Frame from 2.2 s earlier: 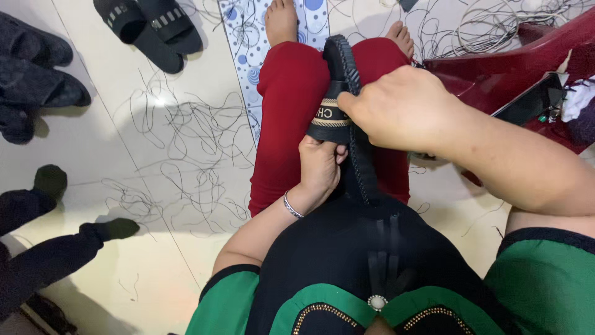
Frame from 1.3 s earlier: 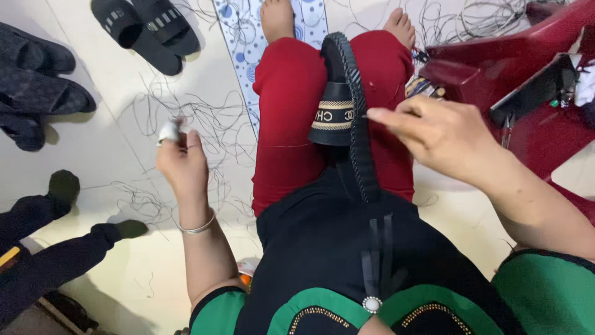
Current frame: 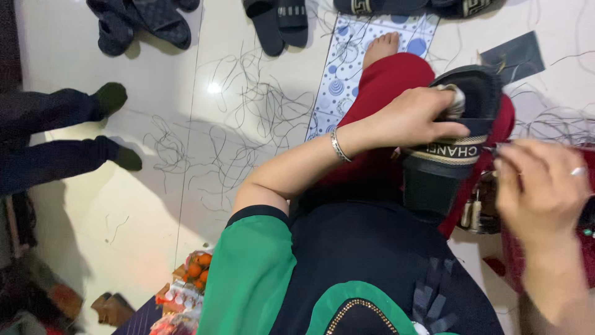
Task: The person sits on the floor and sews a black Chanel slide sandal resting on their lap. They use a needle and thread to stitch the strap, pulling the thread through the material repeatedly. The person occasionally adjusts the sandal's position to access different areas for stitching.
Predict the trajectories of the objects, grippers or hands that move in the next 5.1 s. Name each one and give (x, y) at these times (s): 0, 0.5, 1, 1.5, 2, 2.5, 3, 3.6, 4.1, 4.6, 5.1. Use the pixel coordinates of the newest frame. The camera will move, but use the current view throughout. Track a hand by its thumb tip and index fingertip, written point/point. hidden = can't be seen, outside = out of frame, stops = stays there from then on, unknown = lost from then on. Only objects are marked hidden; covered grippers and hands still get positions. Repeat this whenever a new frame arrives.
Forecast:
black Chanel slide sandal: (450, 147) (443, 136) (428, 126) (445, 125) (443, 135) (452, 134) (441, 147) (438, 142) (434, 143) (455, 133) (448, 134)
wooden-handled stitching awl: (496, 149) (530, 148) (530, 148) (530, 148) (485, 150) (487, 167) (489, 161) (495, 158) (548, 212) (512, 200) (500, 190)
black sewing thread: hidden hidden hidden hidden hidden hidden hidden hidden (486, 168) (485, 168) (510, 161)
left hand: (469, 136)/(447, 115) (451, 123)/(447, 125) (437, 106)/(437, 107) (333, 5)/outside (426, 113)/(414, 108) (473, 102)/(467, 102) (450, 119)/(454, 110) (450, 122)/(460, 118) (445, 123)/(468, 126) (450, 100)/(465, 93) (377, 45)/(385, 40)
right hand: (488, 160)/(497, 151) (420, 145)/(401, 166) (399, 140)/(387, 161) (435, 176)/(421, 170) (482, 152)/(486, 141) (480, 157)/(485, 147) (483, 149)/(489, 139) (492, 151)/(485, 142) (545, 207)/(537, 180) (497, 181)/(489, 189) (587, 178)/(586, 179)

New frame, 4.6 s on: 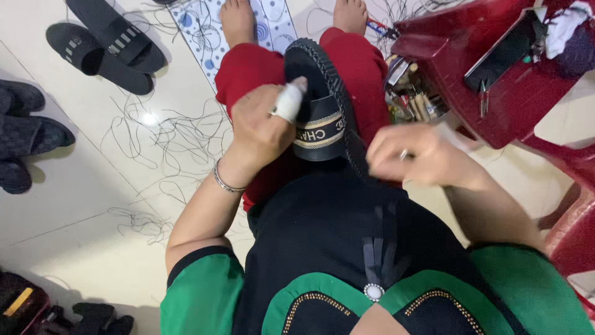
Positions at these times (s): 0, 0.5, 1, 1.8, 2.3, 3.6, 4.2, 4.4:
wooden-handled stitching awl: (405, 154) (394, 147) (383, 139) (365, 123) (379, 126) (364, 131) (364, 129) (376, 123)
black sewing thread: (361, 149) (389, 110) (358, 134) hidden hidden hidden hidden hidden
left hand: (292, 102)/(300, 85) (197, 78)/(201, 67) outside (300, 133)/(263, 74) (344, 159)/(336, 97) (312, 93)/(301, 92) (320, 104)/(328, 100) (320, 100)/(331, 99)
right hand: (378, 155)/(378, 161) (468, 73)/(466, 78) (358, 138)/(356, 137) (385, 133)/(363, 111) (375, 134)/(351, 122) (355, 131)/(357, 118) (349, 132)/(351, 121) (370, 134)/(358, 120)

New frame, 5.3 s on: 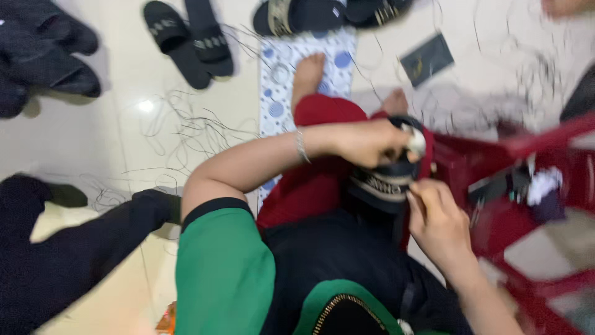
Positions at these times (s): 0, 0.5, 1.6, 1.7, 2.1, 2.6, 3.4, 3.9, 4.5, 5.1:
black Chanel slide sandal: (388, 177) (389, 175) (410, 174) (410, 174) (410, 174) (410, 174) (410, 174) (402, 175) (405, 170) (404, 168)
wooden-handled stitching awl: (415, 194) hidden hidden hidden (428, 200) (413, 200) (417, 193) (423, 199) (428, 192) (409, 182)
black sewing thread: hidden hidden (425, 183) (424, 184) (401, 187) (386, 148) hidden hidden (376, 135) hidden
left hand: (391, 158)/(405, 160) (385, 161)/(384, 158) (331, 101)/(334, 94) (298, 66)/(298, 63) (349, 162)/(322, 160) (371, 148)/(372, 134) (392, 197)/(397, 137) (389, 204)/(422, 163) (400, 202)/(422, 164) (394, 177)/(404, 150)
right hand: (412, 196)/(413, 187) (448, 216)/(429, 195) (476, 174)/(473, 174) (544, 178)/(527, 180) (415, 189)/(416, 179) (400, 183)/(413, 205) (425, 206)/(423, 183) (424, 204)/(409, 181) (425, 199)/(414, 178) (403, 187)/(409, 169)

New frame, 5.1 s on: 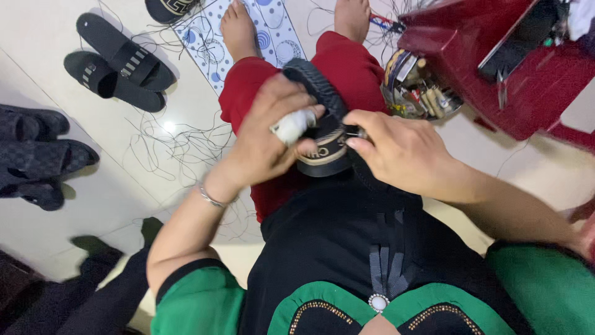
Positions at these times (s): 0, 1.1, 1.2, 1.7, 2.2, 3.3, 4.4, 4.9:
wooden-handled stitching awl: (357, 132) (371, 136) (373, 136) (374, 136) (382, 134) (367, 133) (417, 143) (412, 145)
black sewing thread: hidden hidden hidden (297, 112) hidden hidden (370, 139) (364, 143)
left hand: (318, 147)/(318, 109) (237, 71)/(241, 61) (197, 48)/(192, 40) (276, 100)/(265, 117) (287, 98)/(284, 107) (322, 112)/(318, 101) (320, 109)/(332, 75) (294, 122)/(288, 115)
right hand: (353, 141)/(351, 118) (358, 143)/(359, 121) (359, 142)/(360, 122) (366, 142)/(367, 120) (374, 141)/(373, 115) (357, 139)/(359, 117) (399, 149)/(394, 145) (382, 153)/(378, 159)

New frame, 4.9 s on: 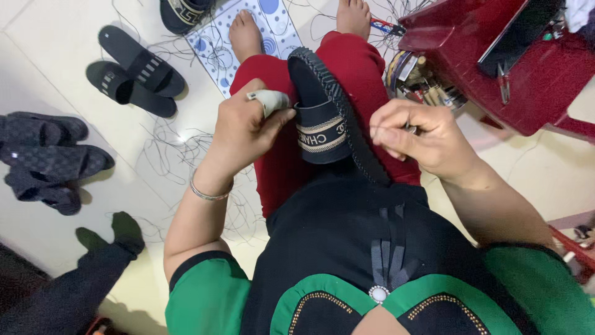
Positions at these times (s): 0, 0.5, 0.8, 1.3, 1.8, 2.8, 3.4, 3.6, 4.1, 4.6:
wooden-handled stitching awl: (407, 128) (386, 114) (400, 149) hidden hidden (388, 141) (394, 139) (382, 138) (463, 63) (385, 122)
black sewing thread: (361, 128) (360, 125) (359, 136) (350, 123) (351, 129) (353, 139) (356, 132) (344, 136) hidden hidden
left hand: (296, 113)/(289, 106) (284, 96)/(263, 108) (276, 84)/(262, 90) (262, 90)/(247, 115) (278, 118)/(282, 92) (293, 111)/(292, 113) (301, 149)/(309, 116) (296, 105)/(283, 99) (175, 94)/(156, 74) (346, 160)/(329, 95)
right hand: (379, 137)/(375, 144) (375, 121)/(399, 120) (375, 149)/(374, 147) (367, 113)/(364, 110) (480, 48)/(482, 30) (364, 136)/(364, 142) (365, 140)/(376, 145) (350, 130)/(377, 143) (445, 73)/(440, 44) (384, 133)/(354, 118)

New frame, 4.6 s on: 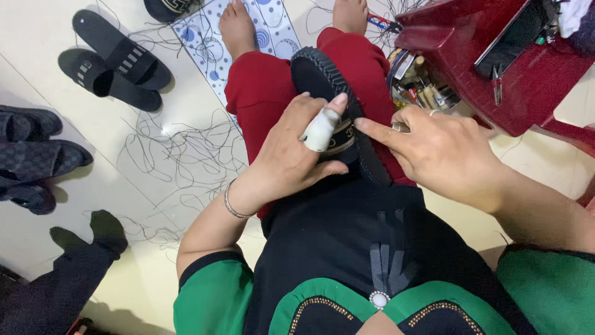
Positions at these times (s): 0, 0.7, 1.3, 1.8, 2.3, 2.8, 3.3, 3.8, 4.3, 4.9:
wooden-handled stitching awl: (392, 128) (370, 128) (391, 127) (419, 145) (411, 137) (405, 131) hidden hidden hidden hidden
black sewing thread: hidden hidden hidden (376, 132) (415, 129) (372, 132) (334, 117) (287, 99) hidden hidden
left hand: (352, 167)/(340, 101) (302, 129)/(307, 121) (329, 116)/(322, 106) (318, 104)/(321, 90) (169, 59)/(170, 47) (297, 124)/(301, 108) (288, 172)/(287, 168) (270, 92)/(237, 96) (284, 129)/(222, 84) (362, 159)/(362, 111)
right hand: (390, 139)/(361, 123) (361, 133)/(366, 112) (376, 139)/(368, 121) (392, 127)/(389, 130) (591, 31)/(574, 29) (395, 121)/(397, 110) (426, 95)/(426, 74) (391, 120)/(392, 141) (414, 132)/(388, 108) (382, 130)/(370, 119)

